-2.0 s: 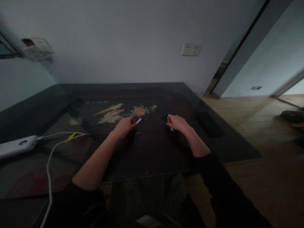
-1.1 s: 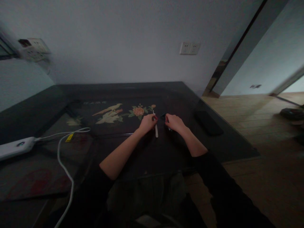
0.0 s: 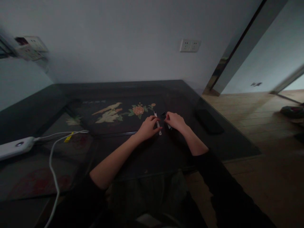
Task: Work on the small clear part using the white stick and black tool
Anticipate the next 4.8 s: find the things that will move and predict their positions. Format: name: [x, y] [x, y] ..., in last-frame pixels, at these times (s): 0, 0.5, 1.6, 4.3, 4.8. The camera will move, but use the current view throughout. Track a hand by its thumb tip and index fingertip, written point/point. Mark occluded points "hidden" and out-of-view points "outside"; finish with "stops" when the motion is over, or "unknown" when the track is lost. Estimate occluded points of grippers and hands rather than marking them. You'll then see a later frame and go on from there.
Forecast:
left hand: [161, 128]/[161, 121] [162, 135]/[161, 124] [162, 134]/[161, 123] unknown
right hand: [165, 120]/[167, 120] [171, 119]/[173, 115] [166, 119]/[169, 121] [127, 146]/[128, 146] [129, 138]/[129, 147]

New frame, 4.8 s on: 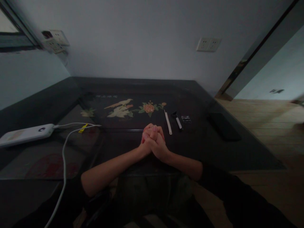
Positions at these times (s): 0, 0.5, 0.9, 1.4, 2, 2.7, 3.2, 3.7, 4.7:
left hand: [159, 127]/[161, 140] [163, 130]/[167, 123] [154, 120]/[154, 116] [150, 123]/[153, 123] [151, 126]/[153, 126] [151, 127]/[151, 128] [149, 125]/[149, 125] [150, 122]/[148, 128] [152, 124]/[153, 125]
right hand: [143, 135]/[142, 144] [144, 140]/[139, 129] [162, 119]/[158, 116] [163, 118]/[159, 119] [159, 120]/[156, 122] stops

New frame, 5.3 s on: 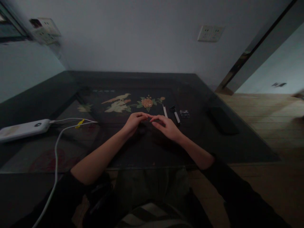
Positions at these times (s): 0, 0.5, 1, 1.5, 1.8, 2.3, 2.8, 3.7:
white stick-like toothbrush: [166, 116] [166, 116] [166, 115] [156, 115] [153, 117] [144, 113] [134, 115] [134, 117]
black razor with silver handle: [176, 115] [176, 115] [176, 115] [176, 115] [176, 115] [175, 114] [175, 114] [147, 117]
left hand: [149, 117]/[151, 118] [152, 117]/[150, 115] [147, 113]/[145, 120] [153, 115]/[155, 115] [152, 116]/[155, 118] [143, 109]/[146, 112] [137, 112]/[136, 112] [136, 115]/[137, 115]
right hand: [152, 123]/[150, 122] [161, 118]/[160, 115] [164, 122]/[163, 118] [159, 124]/[157, 123] [155, 126]/[154, 126] [164, 115]/[164, 114] [175, 118]/[177, 117] [149, 120]/[149, 117]

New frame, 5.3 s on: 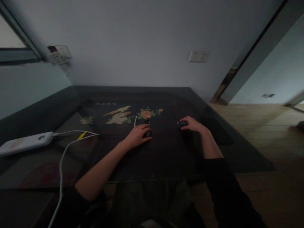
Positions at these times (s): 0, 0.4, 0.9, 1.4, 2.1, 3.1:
left hand: [151, 138]/[152, 131] [150, 137]/[150, 131] [150, 136]/[150, 129] [150, 137]/[150, 128] [150, 137]/[150, 128] [157, 150]/[152, 152]

